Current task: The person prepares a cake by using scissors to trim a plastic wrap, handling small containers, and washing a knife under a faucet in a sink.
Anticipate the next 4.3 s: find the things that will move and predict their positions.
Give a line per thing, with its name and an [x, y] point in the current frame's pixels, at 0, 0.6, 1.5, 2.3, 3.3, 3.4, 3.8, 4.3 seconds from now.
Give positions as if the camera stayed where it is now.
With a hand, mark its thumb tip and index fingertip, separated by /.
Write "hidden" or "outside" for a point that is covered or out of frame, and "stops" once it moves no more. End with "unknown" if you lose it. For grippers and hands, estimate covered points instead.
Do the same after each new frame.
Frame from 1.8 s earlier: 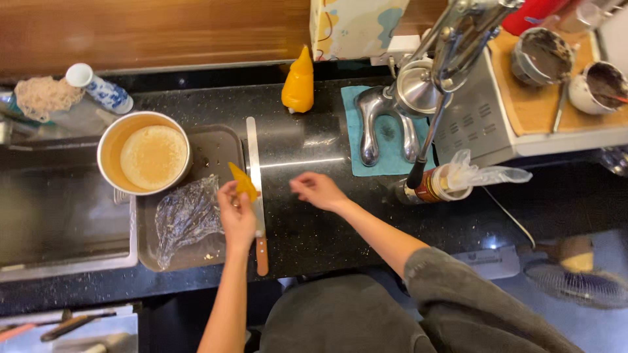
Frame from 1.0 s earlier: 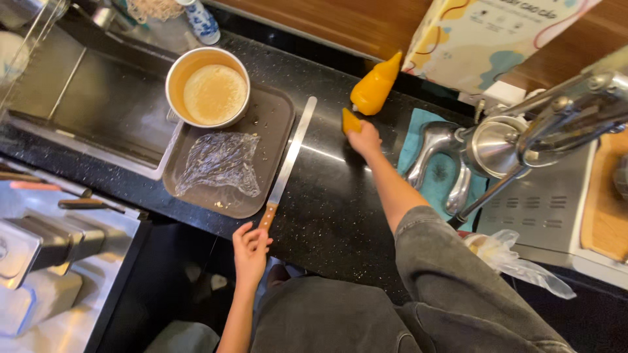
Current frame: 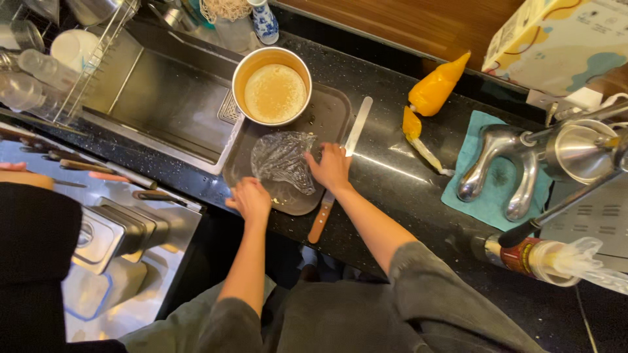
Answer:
clear plastic wrap: [284, 160] [296, 145] [300, 162] [295, 151] [268, 185] [270, 186] [275, 200] [271, 193]
left hand: [259, 185]/[256, 182] [272, 175]/[271, 173] [254, 202]/[249, 194] [250, 209]/[247, 204] [273, 205]/[269, 203] [276, 203]/[274, 203] [275, 203]/[272, 203] [255, 203]/[252, 198]
right hand: [305, 157]/[321, 148] [318, 129]/[323, 124] [314, 153]/[313, 152] [309, 139]/[306, 138] [278, 185]/[283, 182] [285, 189]/[286, 185] [283, 207]/[280, 194] [282, 197]/[282, 193]

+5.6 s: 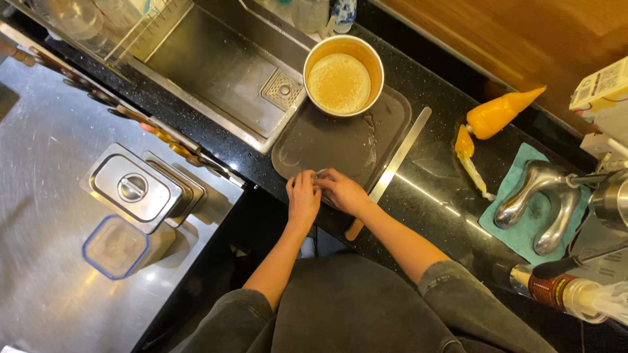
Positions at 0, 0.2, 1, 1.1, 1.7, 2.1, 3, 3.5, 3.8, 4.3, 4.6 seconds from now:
clear plastic wrap: [319, 180] [317, 188] [358, 144] [357, 143] [336, 173] [343, 168] [340, 175] [379, 199] [435, 285] hidden hidden
left hand: [317, 192]/[315, 177] [318, 195]/[313, 182] [308, 198]/[303, 193] [307, 197]/[302, 192] [306, 198]/[302, 195] [302, 202]/[298, 199] [338, 183]/[331, 165] [375, 208]/[386, 192] [425, 255]/[428, 248] [425, 300]/[423, 288] [412, 279]/[409, 266]
right hand: [326, 193]/[318, 184] [326, 191]/[326, 190] [365, 151]/[363, 147] [366, 154]/[363, 150] [345, 182]/[334, 175] [347, 184]/[343, 176] [345, 177]/[349, 172] [379, 192]/[382, 188] [439, 288]/[442, 284] outside [499, 337]/[504, 339]

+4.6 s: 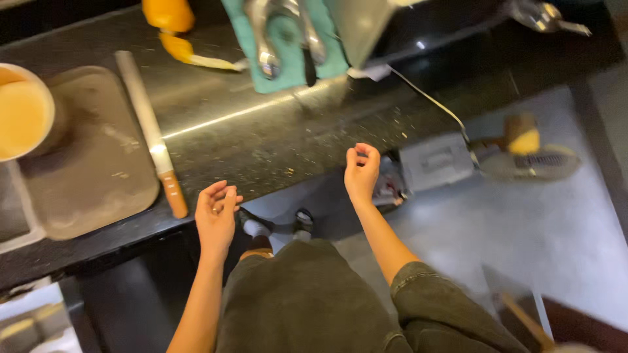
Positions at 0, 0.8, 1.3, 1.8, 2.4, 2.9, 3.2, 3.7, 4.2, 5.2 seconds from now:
long knife with wooden handle: [152, 135] [152, 135] [140, 130] [164, 103] [23, 181] outside outside outside outside outside
dark brown tray: [86, 152] [86, 152] [90, 158] [118, 142] [131, 133] stops
left hand: [231, 191]/[223, 184] [112, 230]/[115, 236] [113, 217]/[122, 225] [148, 196]/[158, 204] [16, 223]/[31, 227] outside outside outside outside outside/[0, 182]
right hand: [352, 151]/[358, 148] [159, 131]/[174, 132] [160, 190]/[187, 184] [229, 161]/[237, 154] [120, 193]/[125, 180] outside outside outside outside outside

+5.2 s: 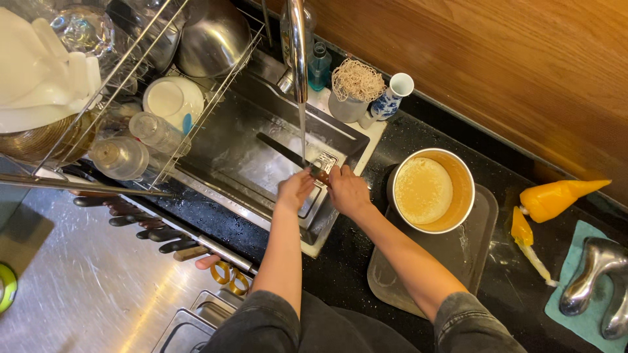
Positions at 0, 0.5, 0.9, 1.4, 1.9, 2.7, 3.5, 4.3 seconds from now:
long knife with wooden handle: [299, 160] [327, 179] [338, 191] [301, 159] [295, 153] [356, 201] [304, 156] [323, 169]
left hand: [309, 168]/[305, 175] [299, 156]/[297, 166] [285, 153]/[286, 163] [294, 156]/[305, 162] [309, 160]/[306, 159] [280, 75]/[287, 94] [318, 154]/[316, 159] [267, 84]/[278, 96]
right hand: [329, 191]/[335, 181] [359, 209]/[365, 200] [376, 223]/[384, 219] [327, 186]/[331, 184] [326, 184]/[331, 178] [387, 236]/[397, 234] [325, 172]/[332, 172] [346, 178]/[345, 189]

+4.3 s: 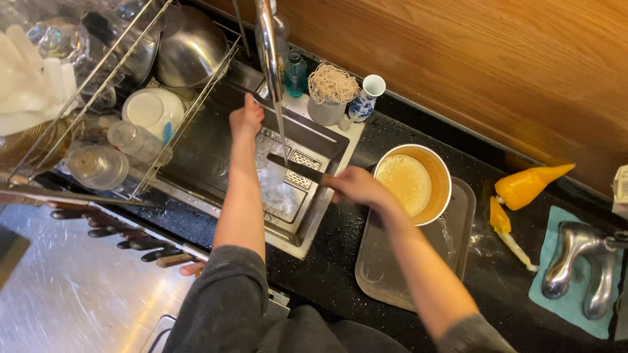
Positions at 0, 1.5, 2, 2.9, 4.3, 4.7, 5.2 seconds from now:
long knife with wooden handle: [306, 173] [321, 182] [334, 178] [324, 173] [278, 265] [244, 277] [236, 292]
left hand: [248, 94]/[259, 106] [237, 142]/[248, 153] [285, 208]/[278, 208] [305, 228]/[292, 222] [329, 260]/[321, 246] [339, 261]/[332, 247] [332, 251]/[325, 239]
right hand: [328, 180]/[329, 191] [319, 190]/[344, 167] [348, 200]/[364, 178] [336, 188]/[358, 162] [273, 326]/[241, 262] outside/[180, 306] outside/[164, 304]

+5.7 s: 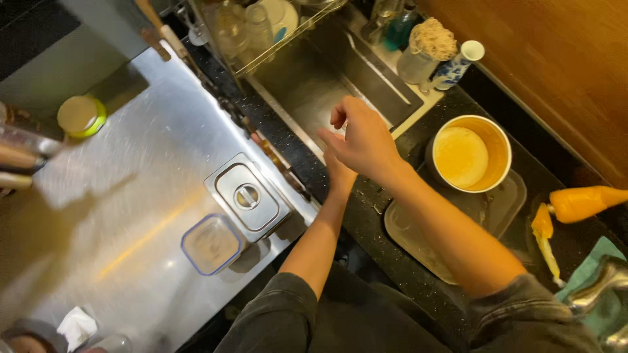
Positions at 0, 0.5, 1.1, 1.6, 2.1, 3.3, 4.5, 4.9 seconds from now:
dark brown tray: [455, 216] [455, 216] [439, 208] [422, 178] [433, 156] [440, 149] stops
round cake pan: [471, 154] [471, 154] [465, 154] [464, 133] [435, 150] [427, 171] stops
left hand: [348, 139]/[341, 146] [376, 149]/[362, 134] [432, 159]/[416, 163] [420, 143]/[412, 146] [400, 165]/[394, 170] [379, 170]/[359, 130] [184, 324]/[180, 304] [86, 295]/[58, 316]
right hand: [323, 134]/[338, 125] [398, 208]/[402, 205] [466, 271]/[479, 273] [448, 247]/[452, 246] [448, 233]/[448, 240] [409, 170]/[422, 153] [257, 321]/[257, 313] [315, 287]/[313, 283]

